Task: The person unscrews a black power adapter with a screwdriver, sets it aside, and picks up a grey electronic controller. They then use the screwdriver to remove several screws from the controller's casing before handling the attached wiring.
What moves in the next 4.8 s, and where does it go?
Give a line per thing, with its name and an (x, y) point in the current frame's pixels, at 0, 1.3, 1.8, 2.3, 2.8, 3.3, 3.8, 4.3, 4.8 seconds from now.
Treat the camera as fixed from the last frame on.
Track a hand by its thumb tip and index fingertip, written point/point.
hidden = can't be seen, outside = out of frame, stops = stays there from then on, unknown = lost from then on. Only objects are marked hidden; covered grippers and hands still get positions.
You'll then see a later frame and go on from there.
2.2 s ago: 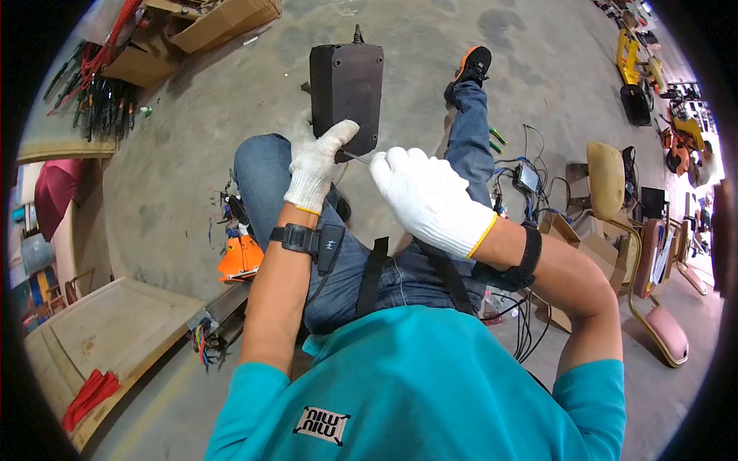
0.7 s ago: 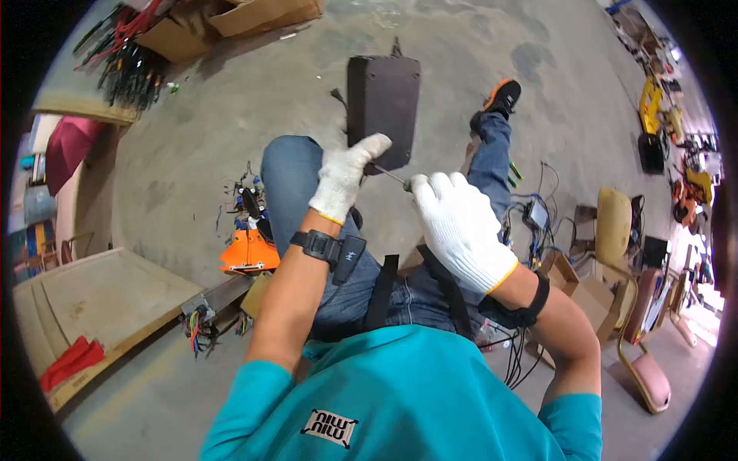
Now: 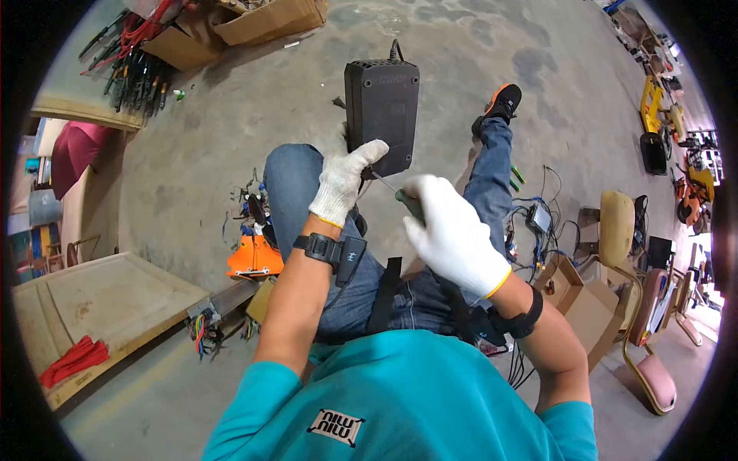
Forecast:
green-handled screwdriver: (402, 196) (395, 190) (395, 191) (383, 183) (398, 184) (380, 179) (391, 183) (387, 185) (379, 177)
left hand: (387, 145)/(370, 120) (384, 141)/(367, 120) (383, 141)/(364, 121) (380, 138)/(367, 124) (382, 140)/(364, 124) stops
right hand: (414, 216)/(417, 185) (424, 227)/(411, 190) (417, 215)/(408, 188) (404, 210)/(405, 188) (409, 199)/(413, 181) (394, 205)/(403, 199) (417, 211)/(406, 179) (399, 188)/(395, 176) (411, 212)/(396, 178)

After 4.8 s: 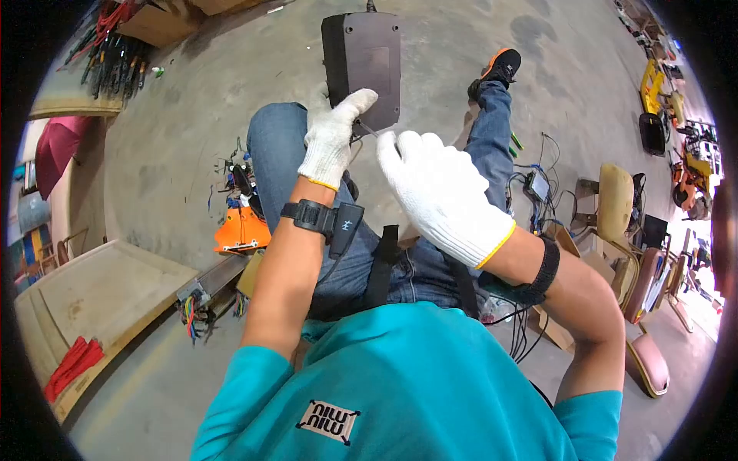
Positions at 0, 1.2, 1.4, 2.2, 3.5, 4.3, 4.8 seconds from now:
black power adapter with cables: (362, 71) (362, 73) (364, 74) (370, 79) (376, 84) (377, 21) (488, 45)
green-handled screwdriver: (375, 135) (377, 137) (391, 143) (385, 146) (394, 146) (474, 81) (482, 130)
left hand: (376, 94)/(350, 82) (375, 95)/(348, 84) (373, 99)/(346, 87) (377, 102)/(349, 88) (382, 107)/(354, 92) (394, 61)/(348, 42) (455, 102)/(426, 32)
right hand: (411, 174)/(394, 136) (395, 166)/(400, 151) (402, 149)/(397, 155) (394, 162)/(398, 142) (401, 149)/(406, 149) (436, 73)/(449, 66) (459, 63)/(475, 56)

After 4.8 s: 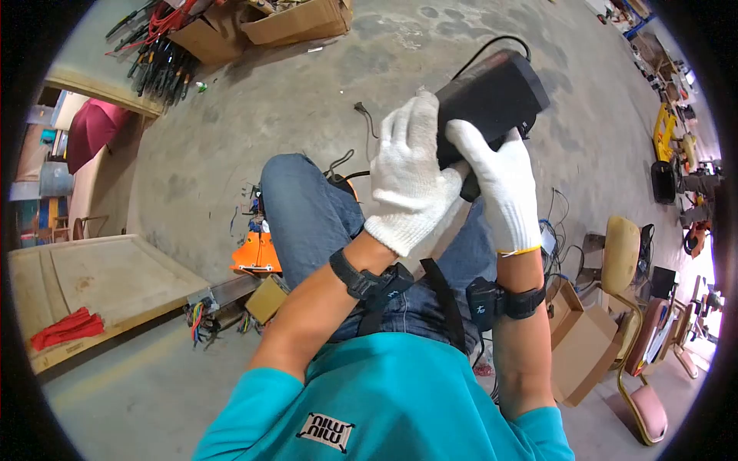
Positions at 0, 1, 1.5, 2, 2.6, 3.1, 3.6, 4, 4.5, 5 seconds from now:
black power adapter with cables: (482, 109) (452, 165) (455, 167) (513, 178) (532, 186) (501, 186) (494, 189) stops
green-handled screwdriver: (473, 184) (514, 212) (507, 222) (543, 233) (550, 238) (534, 236) stops
left hand: (453, 159)/(430, 99) (430, 189)/(452, 157) (364, 135)/(379, 139) (212, 126)/(217, 115) (131, 169)/(149, 155) (373, 200)/(365, 160) (377, 206)/(369, 156) (367, 204)/(374, 184) (349, 178)/(365, 216) (343, 179)/(392, 198)
right hand: (453, 127)/(475, 118) (516, 154)/(497, 175) (513, 175)/(501, 187) (555, 198)/(544, 205) (569, 200)/(553, 203) (544, 200)/(533, 203) (536, 199)/(526, 199) stops

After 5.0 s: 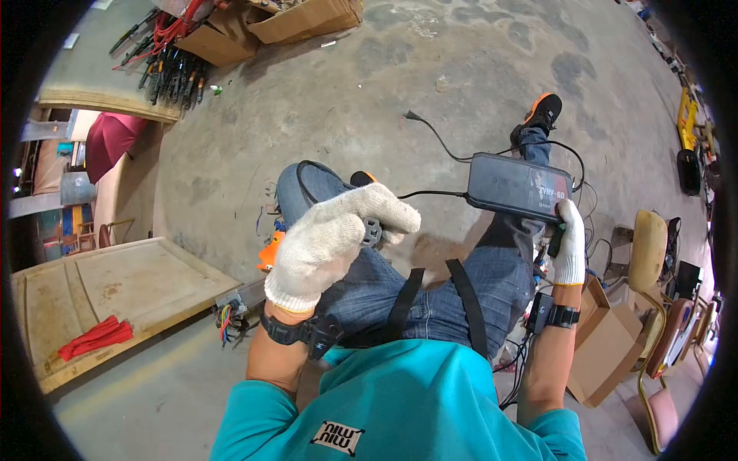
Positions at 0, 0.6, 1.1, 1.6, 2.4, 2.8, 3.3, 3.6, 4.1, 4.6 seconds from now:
left hand: (350, 213)/(407, 221) (368, 243)/(410, 239) (334, 203)/(391, 249) (327, 180)/(416, 241) (381, 250)/(380, 202) (352, 207)/(362, 167) (274, 154)/(361, 175) (296, 151)/(362, 141) (344, 163)/(342, 124) (293, 152)/(350, 158)

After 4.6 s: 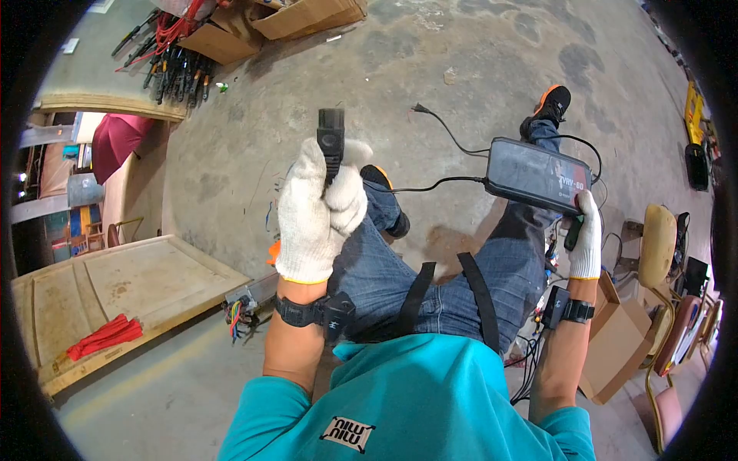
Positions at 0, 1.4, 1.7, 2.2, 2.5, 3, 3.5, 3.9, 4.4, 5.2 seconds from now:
black power adapter with cables: (539, 176) (517, 168) (506, 200) (497, 191) (492, 187) (474, 168) (461, 157) (462, 165) (448, 157) (444, 166)
green-handled screwdriver: (573, 233) (571, 217) (574, 199) (552, 175) (544, 171) (556, 187) (477, 191) (557, 185) (567, 194) (532, 212)
left hand: (302, 145)/(362, 150) (424, 172)/(421, 164) (471, 214)/(476, 198) (483, 222)/(487, 169) (488, 229)/(488, 169) (477, 197)/(464, 149) (466, 191)/(455, 150) (459, 190)/(447, 147) (435, 170)/(426, 132) (416, 150)/(419, 130)
right hand: (582, 192)/(570, 195) (572, 178)/(561, 164) (562, 165)/(547, 140) (539, 117)/(528, 140) (535, 112)/(523, 136) (522, 171)/(529, 166) (457, 195)/(476, 192) (532, 177)/(531, 169) (548, 177)/(545, 173) (498, 199)/(494, 199)

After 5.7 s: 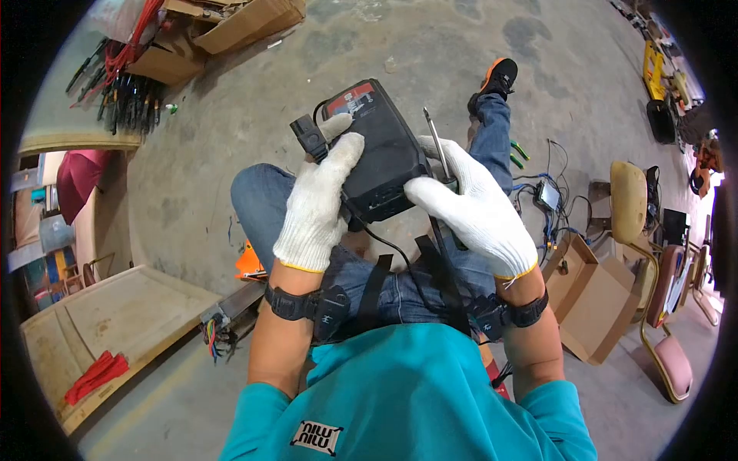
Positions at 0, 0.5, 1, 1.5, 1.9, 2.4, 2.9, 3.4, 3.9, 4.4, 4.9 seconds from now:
black power adapter with cables: (372, 150) (376, 156) (378, 150) (381, 149) (359, 152) (362, 146) (353, 119) (401, 151) (420, 141) (436, 113) (450, 112)
green-handled screwdriver: (450, 182) (446, 176) (435, 170) (427, 160) (472, 165) (462, 183) (443, 177) (459, 150) (491, 150) (502, 157) (511, 163)
left hand: (352, 136)/(350, 121) (340, 137)/(363, 129) (344, 136)/(357, 127) (337, 137)/(363, 131) (317, 138)/(340, 131) (320, 132)/(339, 125) (332, 136)/(344, 124) (389, 174)/(377, 127) (301, 124)/(311, 117) (324, 141)/(331, 144) (336, 153)/(334, 155)
right hand: (409, 184)/(416, 146) (398, 183)/(419, 131) (377, 174)/(420, 137) (370, 182)/(424, 123) (440, 149)/(436, 137) (430, 144)/(426, 147) (400, 171)/(399, 150) (418, 97)/(416, 109) (479, 85)/(463, 93) (514, 100)/(504, 101) (536, 107)/(523, 102)

